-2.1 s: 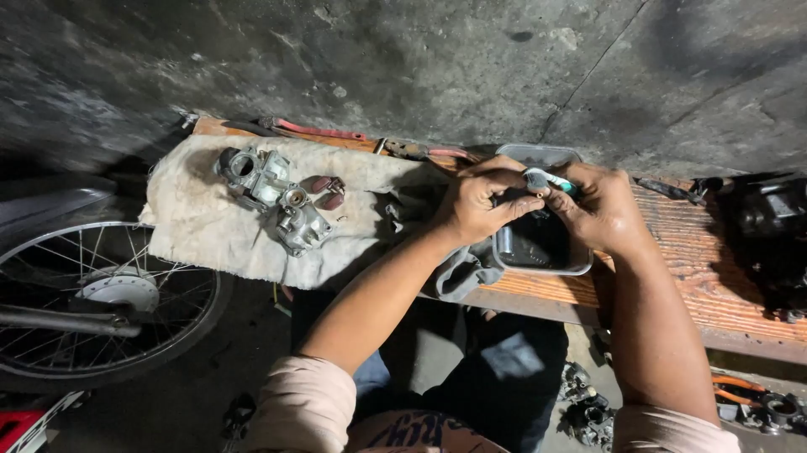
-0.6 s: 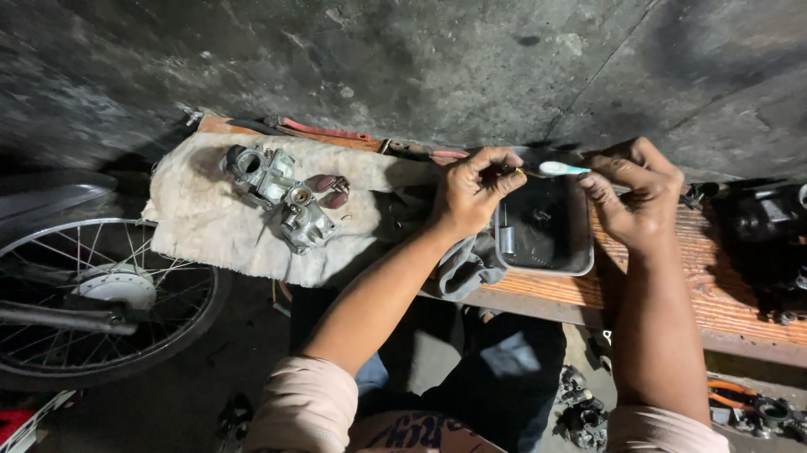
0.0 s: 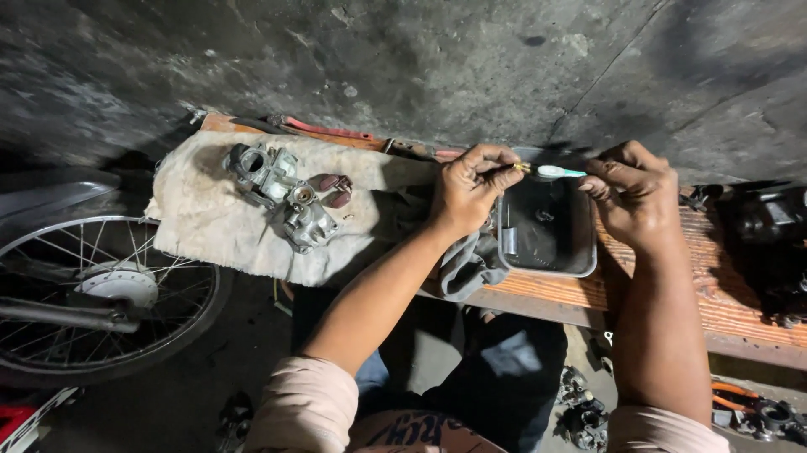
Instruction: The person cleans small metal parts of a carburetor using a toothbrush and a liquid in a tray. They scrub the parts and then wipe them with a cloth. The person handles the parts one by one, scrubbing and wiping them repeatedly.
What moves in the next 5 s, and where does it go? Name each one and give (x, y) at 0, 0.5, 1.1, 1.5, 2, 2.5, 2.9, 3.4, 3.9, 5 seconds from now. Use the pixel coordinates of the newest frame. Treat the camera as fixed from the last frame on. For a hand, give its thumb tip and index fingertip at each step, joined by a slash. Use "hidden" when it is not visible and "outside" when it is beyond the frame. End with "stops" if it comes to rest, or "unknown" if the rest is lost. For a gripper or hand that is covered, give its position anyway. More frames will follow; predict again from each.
green and white toothbrush: (577, 174) (575, 174) (579, 176) (572, 182) (567, 182) (570, 179) (570, 178) (572, 176) (595, 169) (569, 178)
small brass carburetor jet: (522, 166) (523, 169) (521, 165) (522, 166) (518, 162) (516, 164) (505, 157) (502, 146) (517, 163) (521, 177)
left hand: (517, 177)/(513, 161) (515, 178)/(508, 163) (516, 173)/(507, 161) (509, 169)/(503, 159) (503, 164)/(500, 153) (506, 167)/(500, 155) (491, 155)/(492, 138) (489, 156)/(493, 130) (511, 170)/(510, 156) (525, 190)/(525, 171)
right hand: (579, 177)/(585, 168) (575, 177)/(582, 167) (582, 184)/(587, 176) (576, 191)/(577, 178) (570, 194)/(573, 179) (574, 187)/(575, 168) (592, 184)/(582, 172) (591, 186)/(593, 181) (605, 180)/(602, 161) (581, 183)/(576, 170)

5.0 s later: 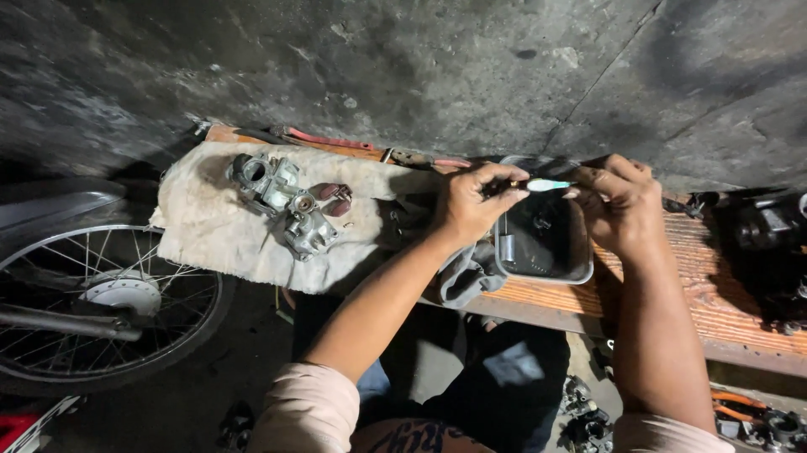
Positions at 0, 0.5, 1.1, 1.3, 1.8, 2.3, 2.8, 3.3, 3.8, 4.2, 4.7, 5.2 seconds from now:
green and white toothbrush: (565, 185) (561, 185) (568, 180) (580, 176) (572, 183) (554, 196) (554, 187) (570, 181) (588, 188) (580, 190) stops
small brass carburetor jet: (518, 184) (516, 178) (515, 175) (518, 175) (519, 173) (526, 188) (496, 163) (481, 178) (453, 180) (434, 184) (395, 212) (409, 219)
gray wiping rag: (468, 273) (468, 273) (468, 273) (468, 273) (468, 273) (468, 273) (468, 273) (468, 273) (468, 273) (468, 273) (410, 243) (396, 254)
left hand: (522, 197)/(522, 178) (519, 192)/(521, 172) (516, 187)/(516, 169) (518, 185)/(519, 170) (517, 183)/(514, 169) (527, 193)/(521, 183) (502, 176)/(493, 157) (477, 192)/(473, 176) (449, 192)/(446, 174) (439, 189)/(438, 180) (402, 218)/(397, 210) (417, 227)/(410, 214)
right hand: (577, 190)/(572, 177) (569, 188)/(569, 176) (583, 185)/(575, 174) (586, 179)/(589, 168) (591, 192)/(586, 178) (564, 207)/(563, 188) (563, 206)/(557, 181) (564, 203)/(562, 174) (580, 198)/(590, 156) (486, 257)/(486, 231) (442, 224)/(442, 218) (419, 222)/(421, 211)

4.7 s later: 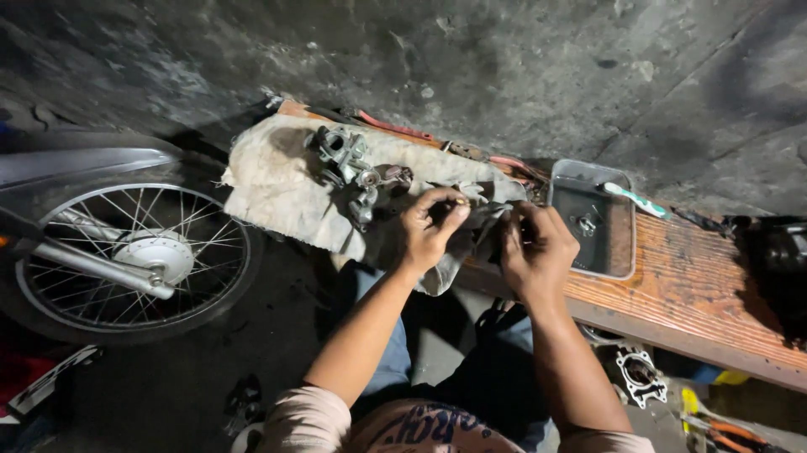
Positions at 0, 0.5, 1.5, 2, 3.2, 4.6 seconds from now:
small brass carburetor jet: (462, 201) (473, 209) (476, 208) (483, 207) (485, 207) (486, 213)
gray wiping rag: (489, 224) (473, 234) (474, 241) (487, 240) (485, 234) (478, 250)
left hand: (468, 208)/(464, 199) (478, 218)/(473, 206) (472, 210)/(470, 204) (468, 214)/(469, 206) (477, 211)/(479, 210) (484, 216)/(486, 209)
right hand: (508, 216)/(510, 210) (484, 212)/(490, 202) (487, 215)/(494, 207) (518, 205)/(511, 205) (495, 213)/(499, 211) (494, 215)/(504, 211)

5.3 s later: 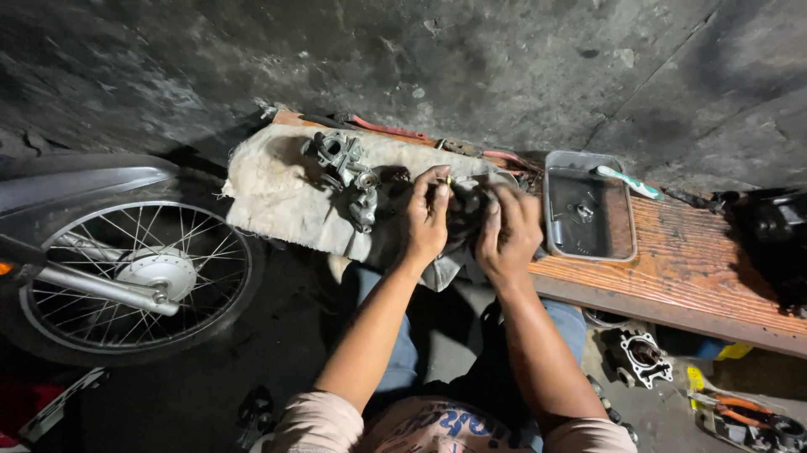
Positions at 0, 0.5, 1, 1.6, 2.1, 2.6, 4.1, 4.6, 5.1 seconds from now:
gray wiping rag: (467, 220) (474, 216) (465, 220) (464, 222) (465, 222) (471, 231) (462, 209) (474, 236) (499, 267)
left hand: (444, 187)/(447, 169) (457, 191)/(447, 169) (456, 196)/(451, 171) (452, 194)/(440, 174) (451, 196)/(444, 185) (463, 204)/(457, 175) (401, 150)/(397, 157) (491, 161)/(497, 150) (565, 188)/(571, 185)
right hand: (494, 203)/(490, 182) (496, 175)/(499, 178) (465, 187)/(467, 186) (458, 181)/(460, 176) (484, 175)/(480, 185) (468, 182)/(467, 184) (481, 182)/(495, 167) (486, 196)/(499, 175) (603, 235)/(605, 223)

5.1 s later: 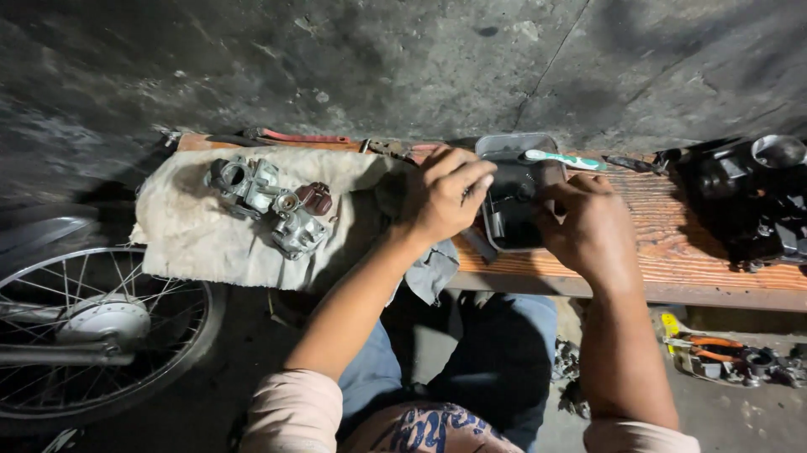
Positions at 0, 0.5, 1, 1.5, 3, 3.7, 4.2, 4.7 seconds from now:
green and white toothbrush: (564, 159) (564, 159) (564, 159) (564, 159) (568, 149) (560, 167) (537, 184) (550, 179)
thin metal carburetor needle: hidden hidden (516, 194) (504, 183) (483, 174) (496, 175) (491, 187) (503, 189)
left hand: (488, 174)/(493, 170) (492, 184)/(496, 181) (512, 201)/(518, 178) (511, 191)/(512, 180) (484, 180)/(482, 166) (497, 182)/(492, 173) (495, 189)/(502, 174) (504, 188)/(507, 182)
right hand: (540, 214)/(541, 202) (534, 225)/(539, 210) (526, 203)/(532, 194) (555, 173)/(562, 167) (592, 171)/(587, 150) (569, 169)/(591, 174) (543, 183)/(563, 185) (561, 168)/(580, 181)

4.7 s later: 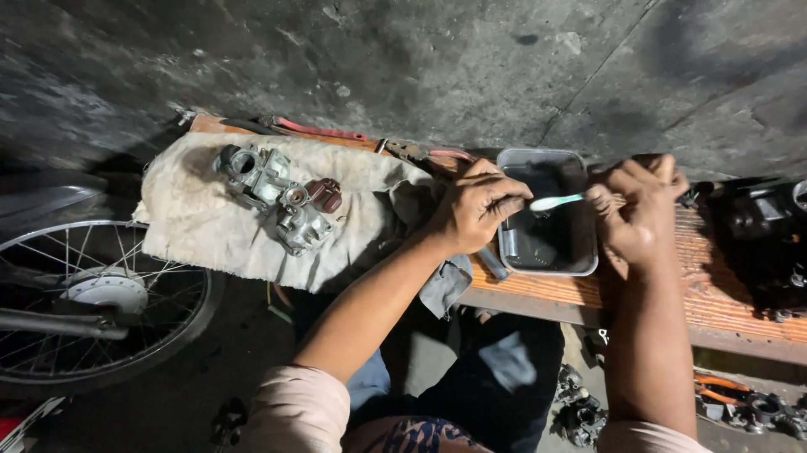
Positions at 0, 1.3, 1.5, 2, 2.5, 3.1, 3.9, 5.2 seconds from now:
green and white toothbrush: (574, 198) (573, 207) (587, 204) (578, 213) (583, 201) (579, 206) (570, 209) (586, 186)
thin metal carburetor needle: (523, 205) (527, 217) (529, 219) (529, 218) (523, 221) (526, 223) (526, 218) (520, 207)
left hand: (525, 204)/(529, 197) (523, 214)/(527, 210) (522, 214)/(527, 206) (525, 216)/(527, 211) (517, 213)/(518, 214) (518, 216)/(522, 211) (521, 217)/(525, 213) (513, 199)/(517, 202)
right hand: (588, 188)/(606, 202) (583, 196)/(608, 203) (598, 192)/(601, 190) (587, 201)/(605, 206) (591, 189)/(607, 191) (583, 191)/(594, 186) (584, 196)/(614, 204) (578, 185)/(604, 173)

